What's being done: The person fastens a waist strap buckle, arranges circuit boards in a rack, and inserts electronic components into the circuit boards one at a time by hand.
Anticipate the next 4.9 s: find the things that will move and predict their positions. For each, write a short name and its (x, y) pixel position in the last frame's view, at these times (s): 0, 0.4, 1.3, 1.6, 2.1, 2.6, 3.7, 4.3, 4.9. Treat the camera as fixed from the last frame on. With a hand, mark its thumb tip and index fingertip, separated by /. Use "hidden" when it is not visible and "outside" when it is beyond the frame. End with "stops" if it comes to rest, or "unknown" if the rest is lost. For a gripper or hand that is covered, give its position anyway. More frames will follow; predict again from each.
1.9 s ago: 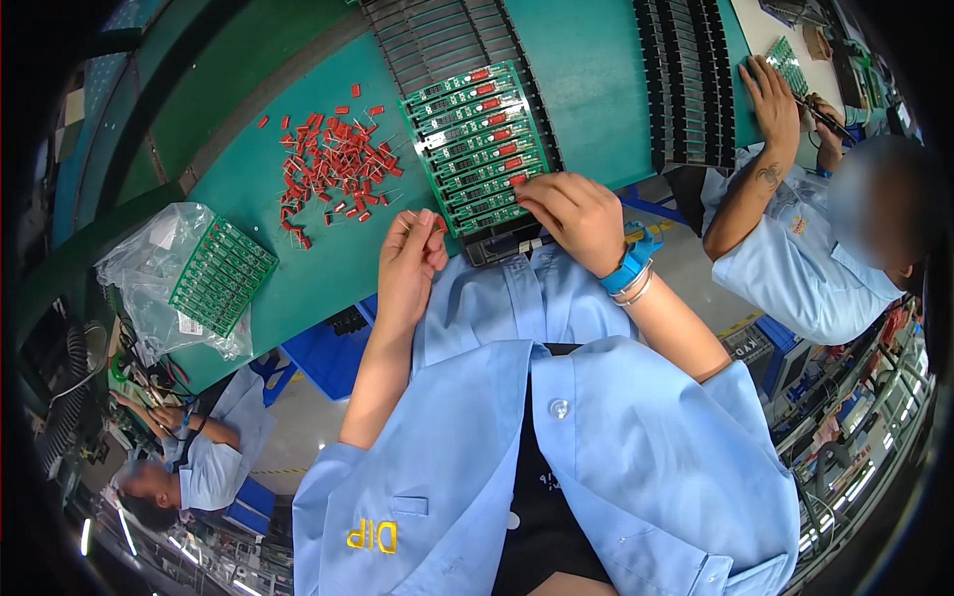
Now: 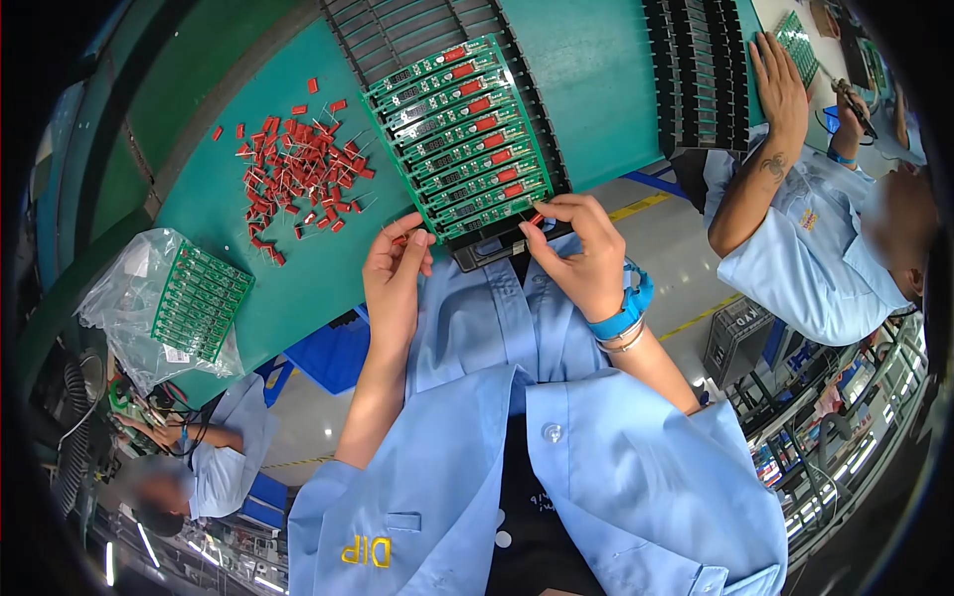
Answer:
small red capacitor: (535, 219) (527, 213) (529, 210) (515, 194) hidden hidden hidden hidden hidden
left hand: (419, 237)/(421, 218) (419, 235)/(421, 217) (417, 232)/(422, 218) (411, 228)/(417, 216) (419, 226)/(418, 224) (403, 225)/(415, 211) (390, 236)/(388, 229) (355, 284)/(355, 276) (263, 330)/(262, 318)
right hand: (531, 232)/(544, 208) (525, 225)/(539, 207) (527, 220)/(540, 203) (522, 216)/(536, 204) (544, 153)/(545, 134) unknown

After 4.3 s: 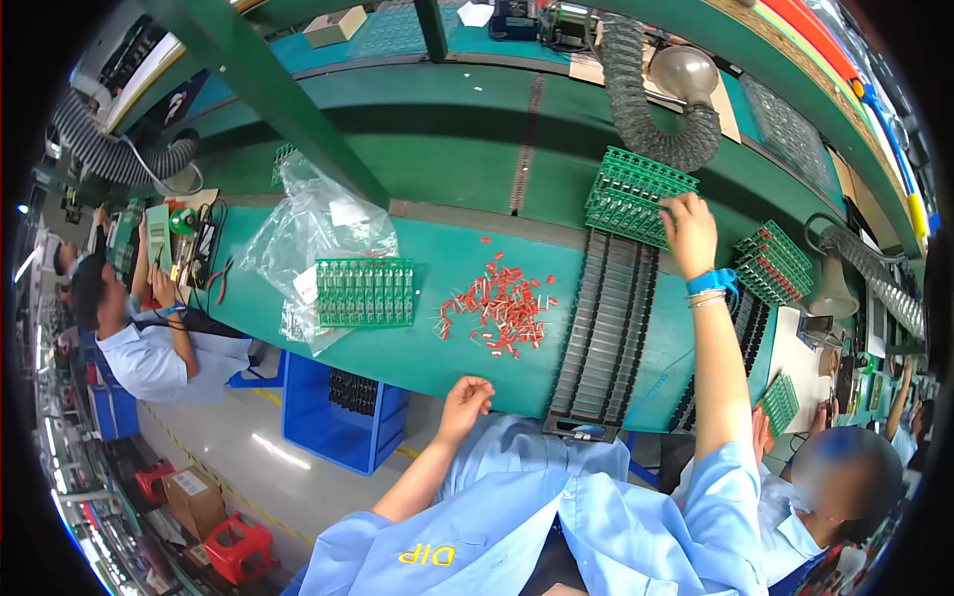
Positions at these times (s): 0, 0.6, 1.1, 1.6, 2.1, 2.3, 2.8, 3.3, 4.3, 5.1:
green circuit board panel: (365, 292) (365, 292) (364, 306) (638, 351) (600, 365) (596, 363) (596, 363) (593, 369) (607, 307) (610, 294)
small red capacitor: hidden hidden hidden hidden (556, 368) (569, 391) (602, 370) (638, 336) (653, 270) (647, 288)
left hand: (488, 387)/(489, 384) (395, 354)/(401, 349) (391, 425)/(396, 424) (501, 366)/(509, 364) (553, 370)/(555, 369) (563, 395)/(563, 396) (599, 377)/(600, 382) (594, 332)/(597, 317) (595, 260)/(588, 262) (549, 233)/(536, 225)
right hand: (668, 217)/(667, 202) (520, 258)/(513, 236) (397, 302)/(390, 292) (622, 390)/(626, 377) (566, 410)/(565, 385) (576, 414)/(584, 388) (603, 394)/(606, 374) (634, 356)/(640, 338) (647, 284)/(654, 270) (644, 302)/(650, 287)

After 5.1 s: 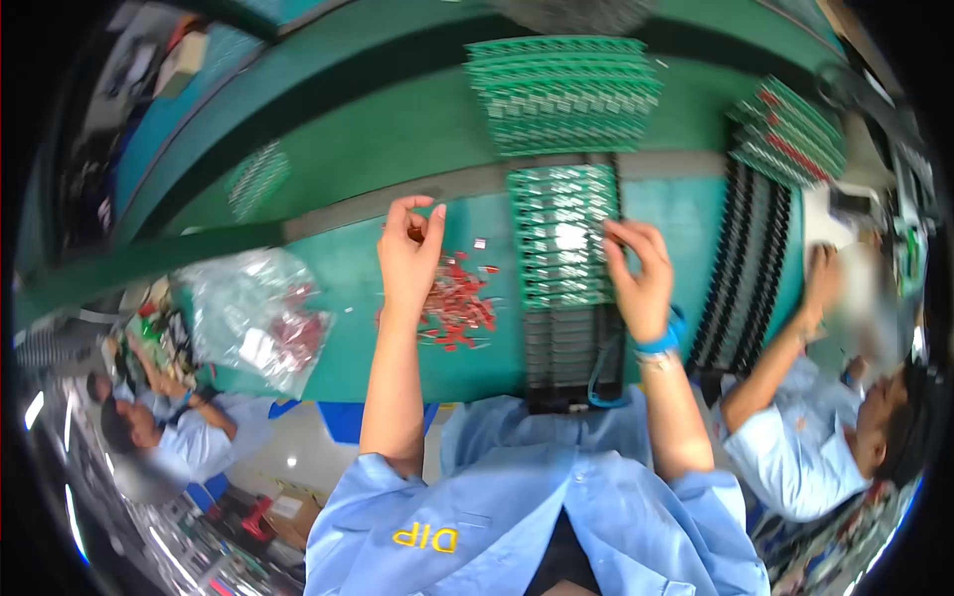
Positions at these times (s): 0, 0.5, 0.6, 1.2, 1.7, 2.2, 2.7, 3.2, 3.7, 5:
green circuit board panel: (258, 179) (264, 175) (267, 174) (246, 160) (402, 227) (500, 400) (574, 387) (574, 372) stops
small red capacitor: (605, 228) (651, 360) (650, 375) (658, 390) (638, 392) (618, 394) (596, 395) (598, 390) (600, 392) (612, 288)
left hand: (440, 201)/(423, 195) (300, 162)/(282, 179) (301, 162)/(288, 180) (293, 106)/(290, 124) (258, 261)/(266, 277) (406, 400)/(400, 428) (518, 384)/(509, 381) (535, 362)/(519, 368) (537, 364)/(517, 370) (527, 290)/(509, 292)
right hand: (607, 249)/(608, 226) (647, 369)/(652, 352) (646, 389)/(652, 373) (649, 404)/(658, 388) (498, 459)/(487, 454) (526, 456)/(523, 450) (590, 404)/(591, 392) (593, 399)/(599, 389) (596, 402)/(601, 391) (604, 304)/(604, 293)

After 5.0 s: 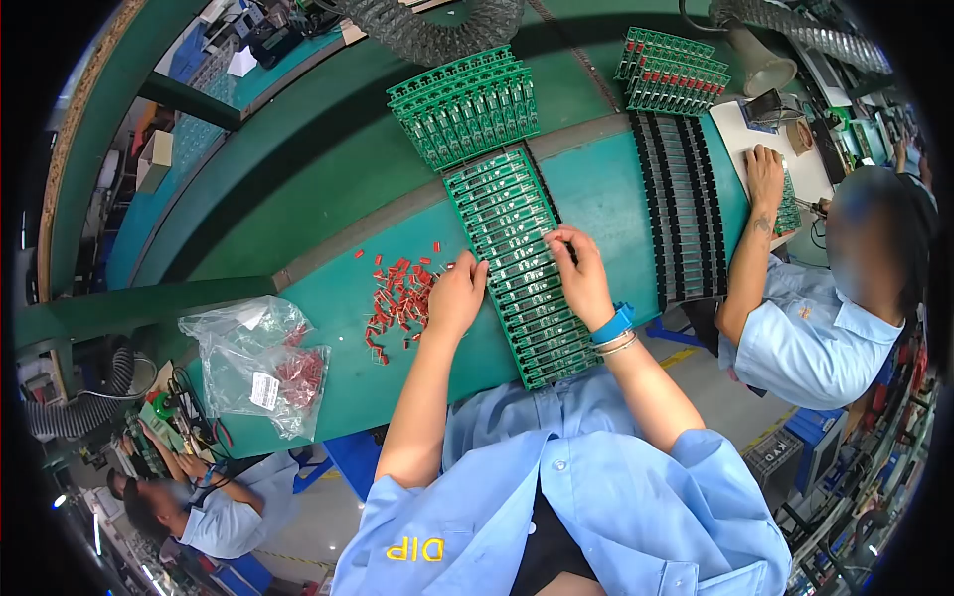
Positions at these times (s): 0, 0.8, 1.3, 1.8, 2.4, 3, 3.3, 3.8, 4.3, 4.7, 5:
small red capacitor: (549, 237) (554, 246) (569, 314) (573, 294) (568, 300) (555, 247) (549, 182) (506, 141) (501, 142) (493, 145) (491, 148)
left hand: (483, 268)/(469, 275) (482, 267)/(469, 277) (517, 342)/(499, 352) (516, 329)/(498, 340) (501, 305)/(480, 311) (486, 262)/(456, 239) (481, 264)/(455, 239) (461, 358)/(457, 329) (472, 369)/(465, 341) (475, 367)/(470, 344) (478, 368)/(474, 346)
right hand: (547, 252)/(544, 243) (556, 256)/(553, 247) (571, 329)/(567, 318) (575, 306)/(570, 296) (572, 306)/(568, 295) (560, 255)/(558, 245) (556, 197)/(551, 177) (512, 149)/(506, 138) (508, 147)/(501, 138) (504, 151)/(496, 142) (503, 149)/(493, 140)

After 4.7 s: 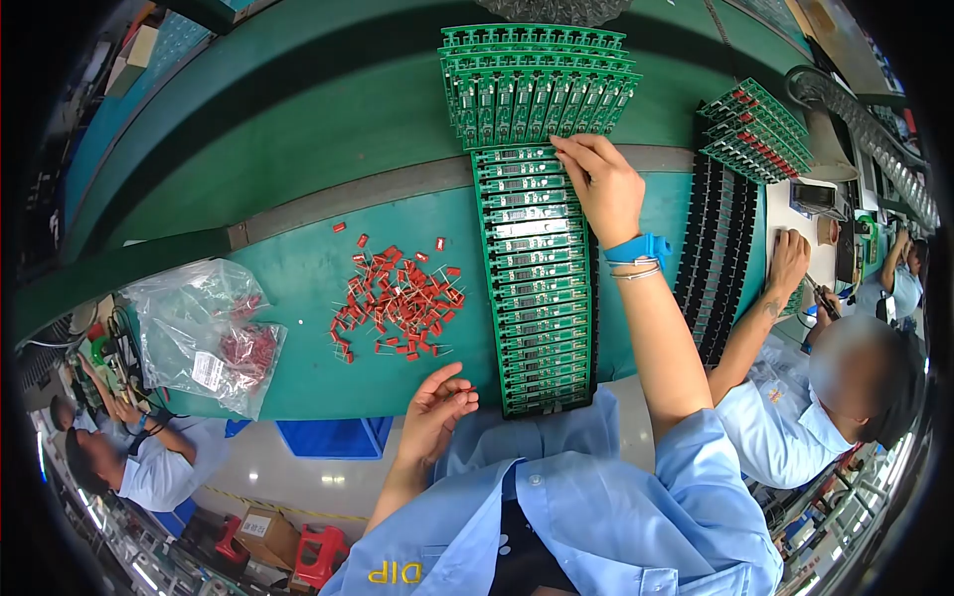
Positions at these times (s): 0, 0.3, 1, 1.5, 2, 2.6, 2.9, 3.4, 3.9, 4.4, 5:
small red capacitor: hidden (475, 394) (495, 382) (498, 354) (553, 251) (571, 164) (570, 163) (556, 164) stops
small red capacitor: hidden hidden hidden hidden hidden hidden hidden hidden (453, 349) (489, 325) (516, 290)
left hand: (461, 399)/(457, 367) (464, 400)/(461, 370) (482, 392)/(476, 357) (488, 361)/(477, 324) (475, 341)/(465, 312) (461, 357)/(457, 330) (461, 357)/(460, 329) (453, 347)/(454, 325) (452, 350)/(450, 336) (482, 345)/(477, 314) (488, 323)/(490, 287)
right hand: (566, 157)/(560, 143) (565, 154)/(558, 139) (567, 163)/(560, 146) (517, 351)/(502, 327) (559, 270)/(549, 250) (574, 176)/(572, 157) (575, 176)/(571, 157) (563, 179)/(556, 160) (562, 180)/(552, 160) (511, 333)/(497, 313) (522, 316)/(513, 299)

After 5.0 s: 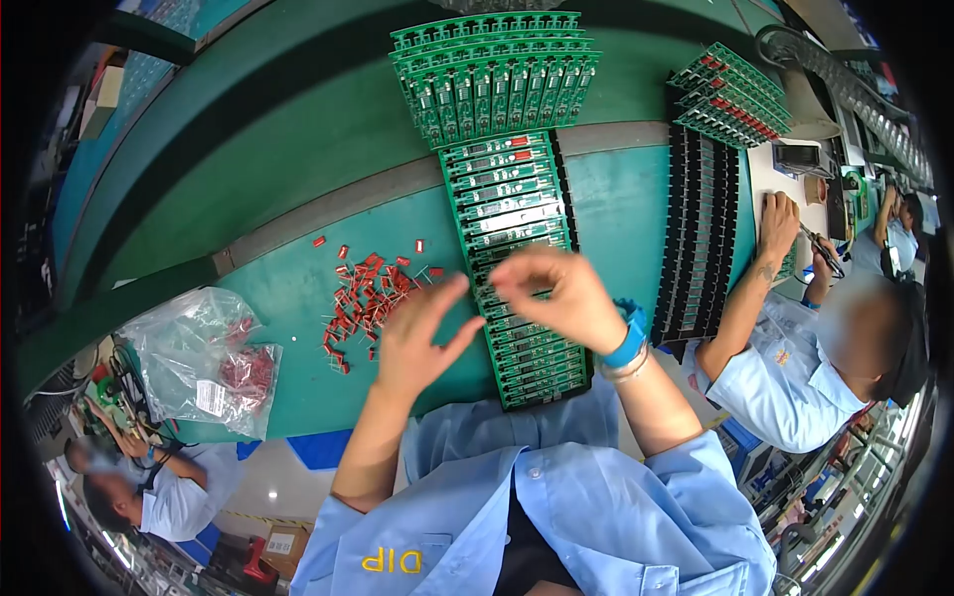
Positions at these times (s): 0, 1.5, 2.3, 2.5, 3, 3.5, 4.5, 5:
small red capacitor: (495, 283) (530, 167) stops
small red capacitor: hidden (416, 271) (462, 308) (456, 302) (462, 299) (470, 302) stops
small red capacitor: hidden hidden hidden hidden (412, 341) (430, 357) (538, 187) (532, 179)
left hand: (471, 319)/(468, 283) (418, 274)/(418, 266) (450, 317)/(463, 301) (449, 321)/(462, 305) (398, 338)/(412, 329) (416, 365)/(434, 357) (431, 337)/(442, 315) (432, 332)/(444, 313)
right hand: (504, 308)/(493, 292) (538, 182)/(532, 165) (474, 343)/(465, 315) (474, 334)/(464, 312) (474, 345)/(461, 326) (444, 373)/(436, 355) (542, 203)/(540, 183) (540, 192)/(534, 176)

